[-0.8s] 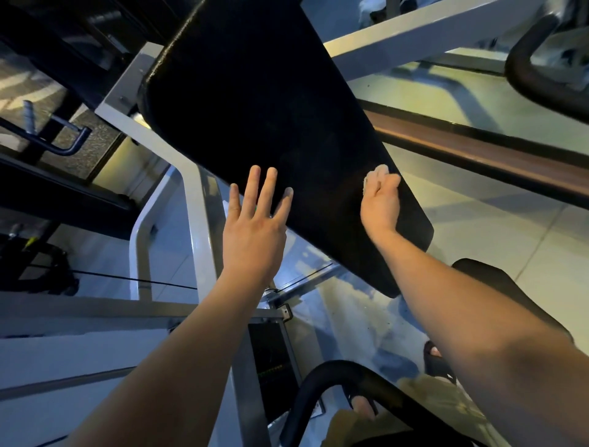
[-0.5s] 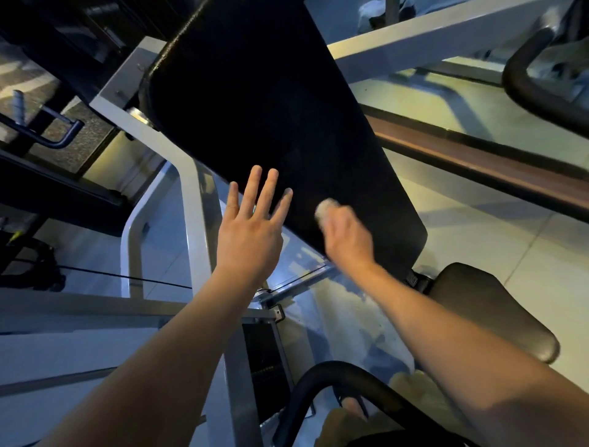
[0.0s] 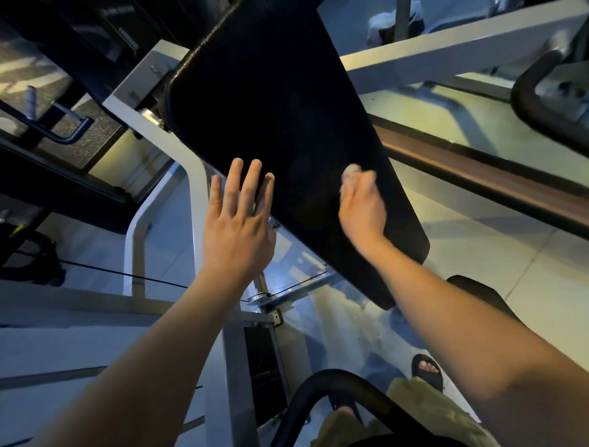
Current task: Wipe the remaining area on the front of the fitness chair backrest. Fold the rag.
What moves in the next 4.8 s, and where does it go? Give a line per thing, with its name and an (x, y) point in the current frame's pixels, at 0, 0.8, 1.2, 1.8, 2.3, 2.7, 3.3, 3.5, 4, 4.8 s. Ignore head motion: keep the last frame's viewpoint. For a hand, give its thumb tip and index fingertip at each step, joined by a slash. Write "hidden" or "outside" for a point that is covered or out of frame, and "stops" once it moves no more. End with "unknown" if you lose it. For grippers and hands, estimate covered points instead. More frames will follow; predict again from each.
small gray rag: (351, 173) (304, 150) (284, 134) (280, 58) (200, 135) (186, 157) (219, 238) (182, 336) outside outside
left hand: (269, 218)/(263, 171) (242, 219)/(233, 161) (241, 216)/(234, 161) (214, 184)/(173, 107) (184, 194)/(149, 134) (173, 241)/(154, 207) (150, 329)/(156, 303) (150, 383)/(155, 366) outside/(127, 442) outside
right hand: (348, 179)/(355, 183) (313, 155)/(317, 154) (295, 144)/(295, 135) (281, 73)/(290, 66) (219, 144)/(209, 139) (212, 163)/(194, 158) (217, 243)/(223, 237) (176, 337)/(177, 337) (146, 439)/(144, 428) (136, 432)/(139, 432)

